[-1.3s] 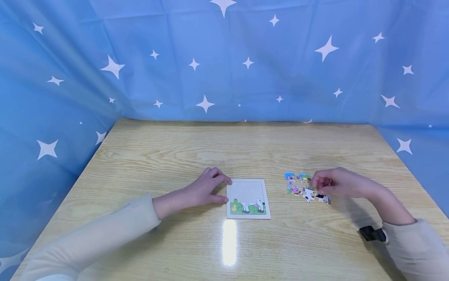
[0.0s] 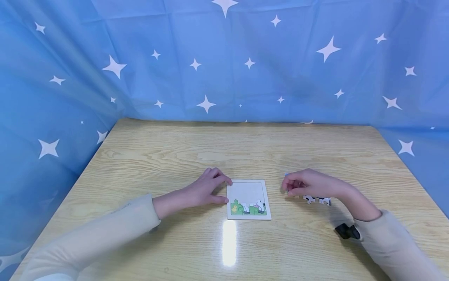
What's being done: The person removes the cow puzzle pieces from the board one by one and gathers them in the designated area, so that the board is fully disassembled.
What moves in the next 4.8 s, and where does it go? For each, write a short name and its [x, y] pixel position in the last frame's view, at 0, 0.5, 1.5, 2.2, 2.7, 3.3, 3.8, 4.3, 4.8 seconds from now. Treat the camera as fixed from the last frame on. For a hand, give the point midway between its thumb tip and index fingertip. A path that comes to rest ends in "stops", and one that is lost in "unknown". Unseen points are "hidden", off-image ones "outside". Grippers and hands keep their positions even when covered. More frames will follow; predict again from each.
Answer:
right hand: [292, 195] [281, 196] [263, 201] [251, 205] [245, 206] stops

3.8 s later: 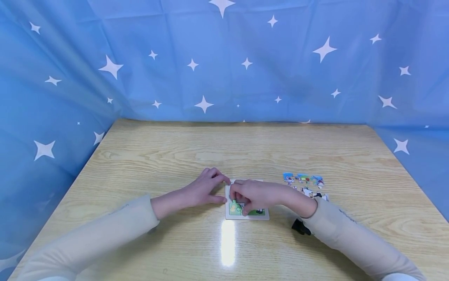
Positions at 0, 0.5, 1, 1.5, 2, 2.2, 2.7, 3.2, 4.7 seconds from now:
green puzzle piece with yellow figure: [235, 208] [235, 209] [236, 209] [249, 207] [263, 204] [269, 204] [279, 203] [287, 202] [292, 202]
right hand: [243, 209] [243, 209] [244, 207] [257, 204] [272, 201] [277, 201] [287, 201] [295, 199] [298, 199]

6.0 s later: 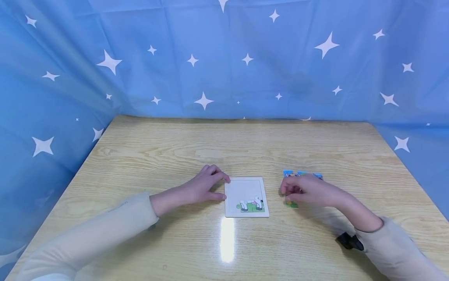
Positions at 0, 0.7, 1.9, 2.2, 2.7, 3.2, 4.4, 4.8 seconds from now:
cow front legs puzzle piece: [246, 206] [246, 206] [246, 206] [246, 206] [246, 206] [246, 207] [256, 205] [267, 202]
right hand: [289, 199] [275, 200] [254, 207] [253, 209] [251, 209] [252, 210] [263, 205] [274, 201]

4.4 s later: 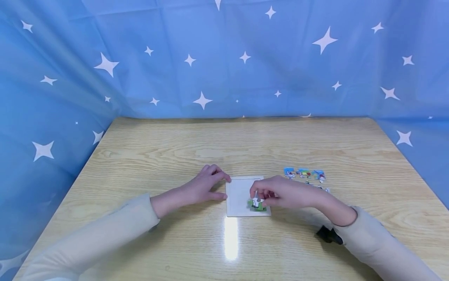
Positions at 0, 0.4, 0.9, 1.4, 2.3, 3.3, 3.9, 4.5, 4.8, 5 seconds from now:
cow front legs puzzle piece: [256, 204] [267, 201] [278, 199] [289, 199] [303, 199] [308, 200] [307, 201] stops
right hand: [263, 204] [274, 200] [284, 199] [295, 197] [310, 197] [313, 197] [312, 198] [309, 198] [300, 199] [295, 200]

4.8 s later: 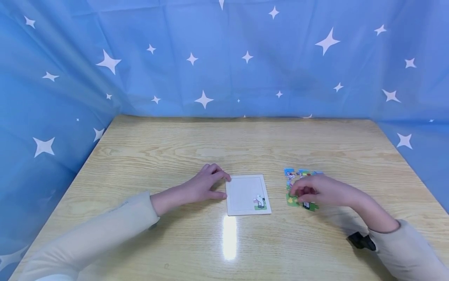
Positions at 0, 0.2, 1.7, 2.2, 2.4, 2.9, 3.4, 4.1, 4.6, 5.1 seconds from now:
cow hind legs puzzle piece: [260, 202] [260, 202] [260, 202] [260, 202] [260, 202] [258, 203] [258, 205] [259, 204] [267, 202] [281, 198]
right hand: [300, 200] [295, 201] [265, 204] [262, 207] [261, 207] [261, 208] [261, 209] [262, 207] [271, 203] [285, 201]

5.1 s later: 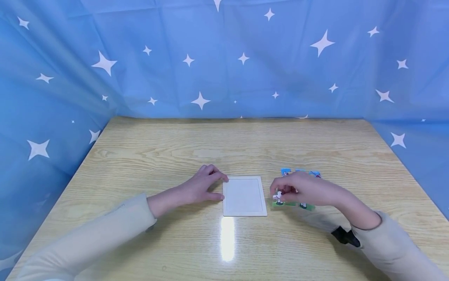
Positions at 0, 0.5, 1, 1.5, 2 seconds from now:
cow hind legs puzzle piece: [279, 198] [298, 198] [311, 199] [322, 202] [324, 205]
right hand: [282, 201] [301, 199] [314, 198] [324, 201] [326, 203]

